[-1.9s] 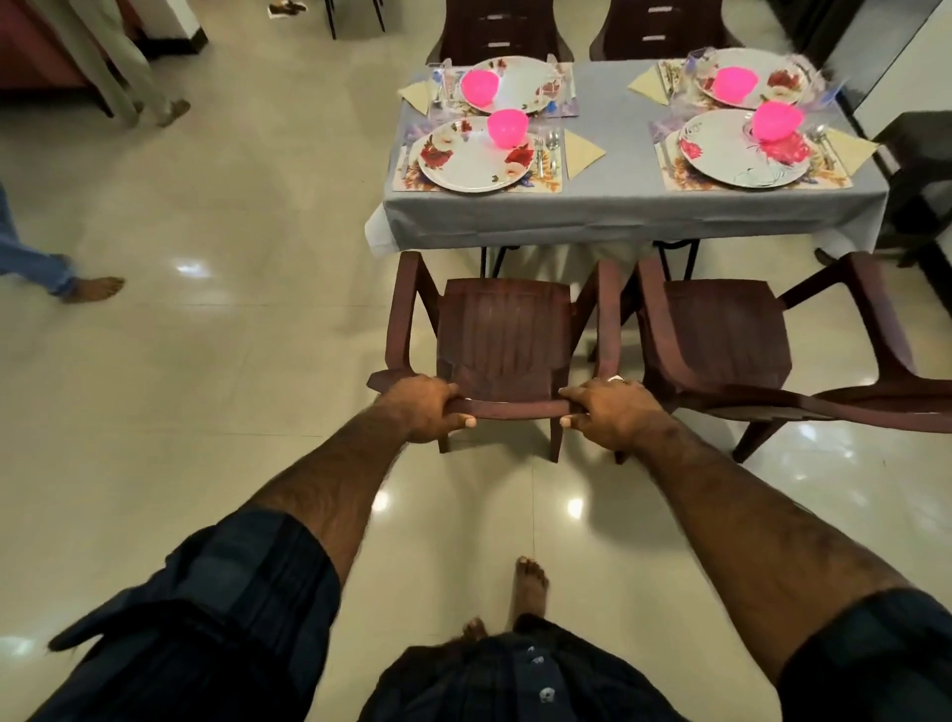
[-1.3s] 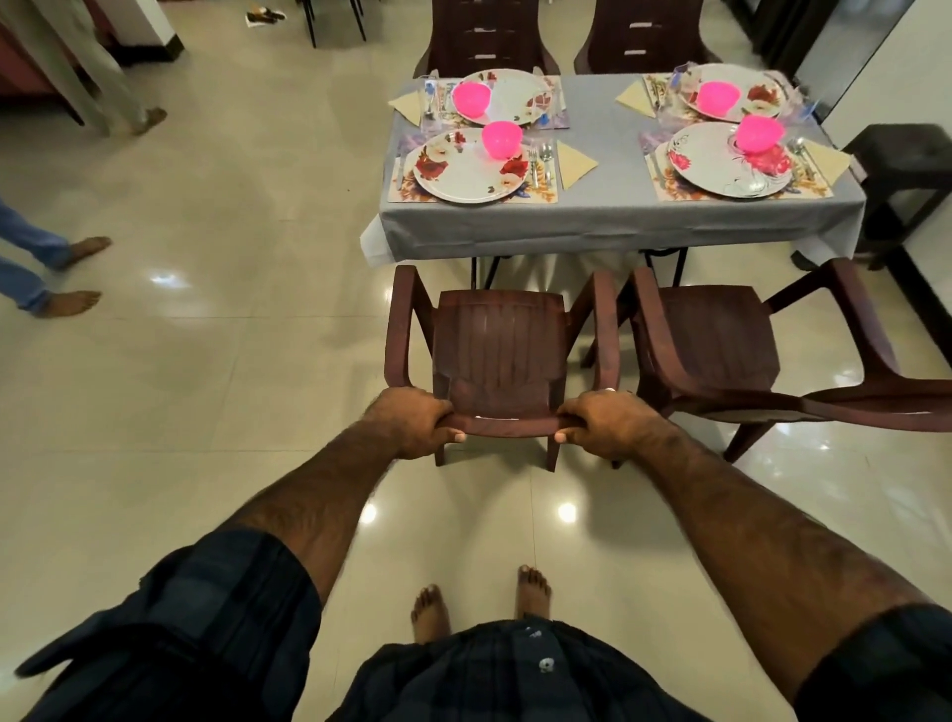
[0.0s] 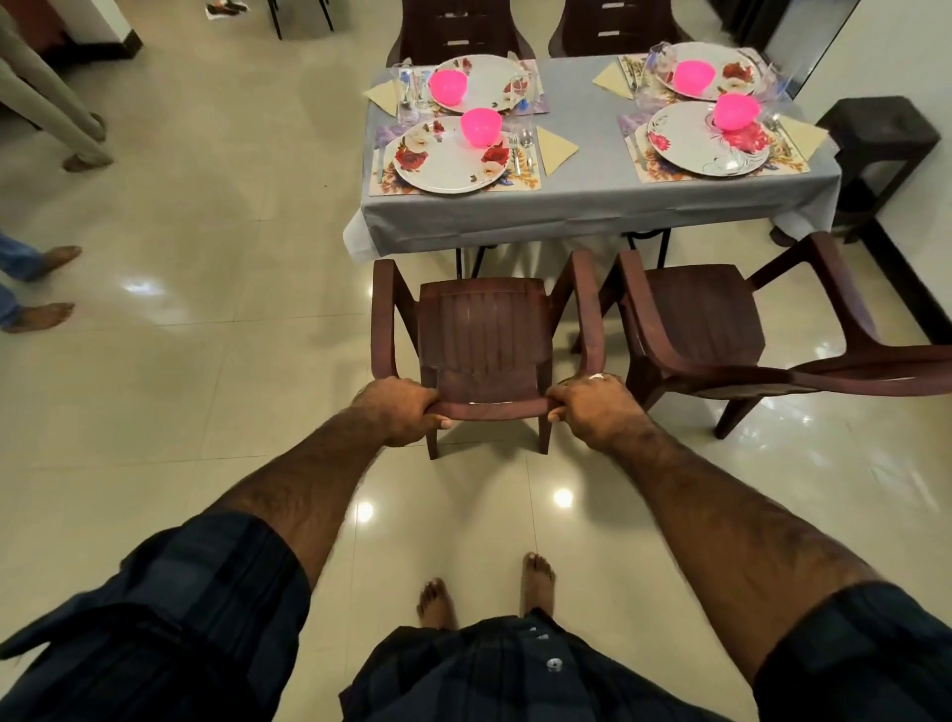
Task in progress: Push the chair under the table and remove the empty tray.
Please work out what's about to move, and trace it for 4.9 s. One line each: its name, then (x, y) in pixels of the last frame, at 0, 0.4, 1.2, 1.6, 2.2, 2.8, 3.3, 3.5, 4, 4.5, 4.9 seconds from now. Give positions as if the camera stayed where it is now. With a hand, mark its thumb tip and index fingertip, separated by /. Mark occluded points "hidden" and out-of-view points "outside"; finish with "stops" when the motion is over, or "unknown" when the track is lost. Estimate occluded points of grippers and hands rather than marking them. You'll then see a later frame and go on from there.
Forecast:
left hand: (450, 419)/(433, 409) (451, 424)/(437, 404) (447, 429)/(439, 401) (400, 391)/(387, 372) (165, 358)/(170, 356) (189, 181)/(192, 193) (213, 78)/(217, 77) (232, 36)/(237, 35) outside outside outside
right hand: (544, 412)/(552, 407) (546, 418)/(548, 400) (541, 427)/(545, 409) (468, 381)/(484, 363) (274, 342)/(300, 322) (246, 192)/(265, 181) (251, 84)/(274, 74) (266, 52)/(291, 44) outside outside outside

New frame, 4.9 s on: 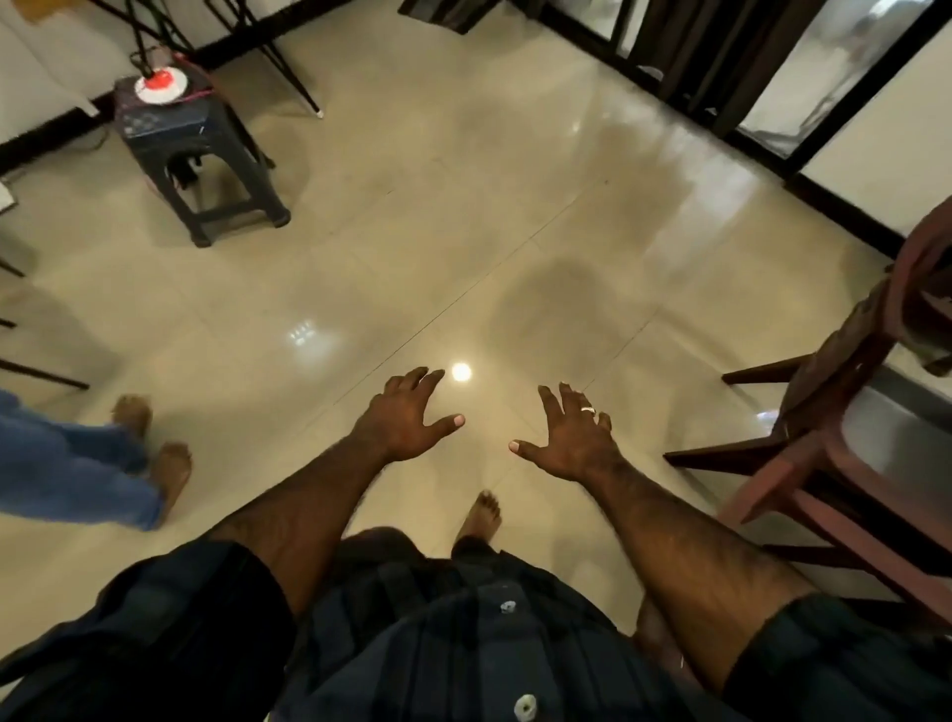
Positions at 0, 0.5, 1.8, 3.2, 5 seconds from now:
gray rectangular plastic tray: (904, 442) (904, 442) (904, 442) (926, 439) outside
left hand: (460, 417)/(438, 369) (598, 218)/(593, 190) outside outside outside
right hand: (512, 440)/(546, 385) (640, 257)/(685, 245) outside (911, 375)/(850, 375) outside

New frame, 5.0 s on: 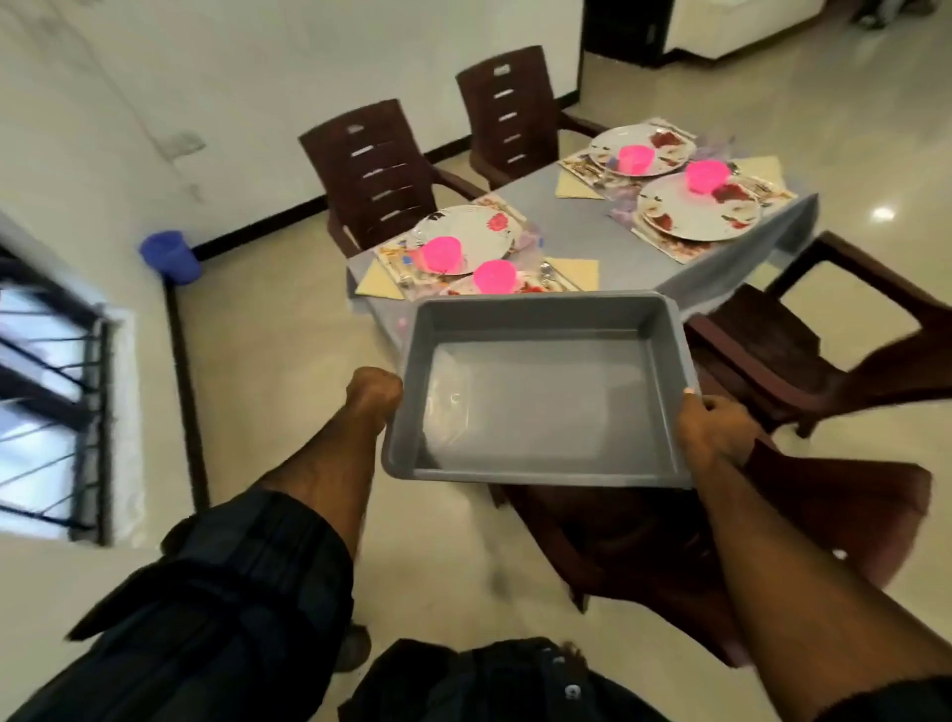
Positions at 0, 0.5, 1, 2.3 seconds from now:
gray rectangular plastic tray: (541, 390) (272, 426) (82, 471) (140, 582)
left hand: (398, 386)/(398, 383) (185, 485)/(184, 477) (27, 590)/(29, 577) (192, 703)/(192, 720)
right hand: (690, 388)/(693, 405) (454, 364)/(461, 361) (280, 374)/(295, 374) (183, 487)/(186, 483)

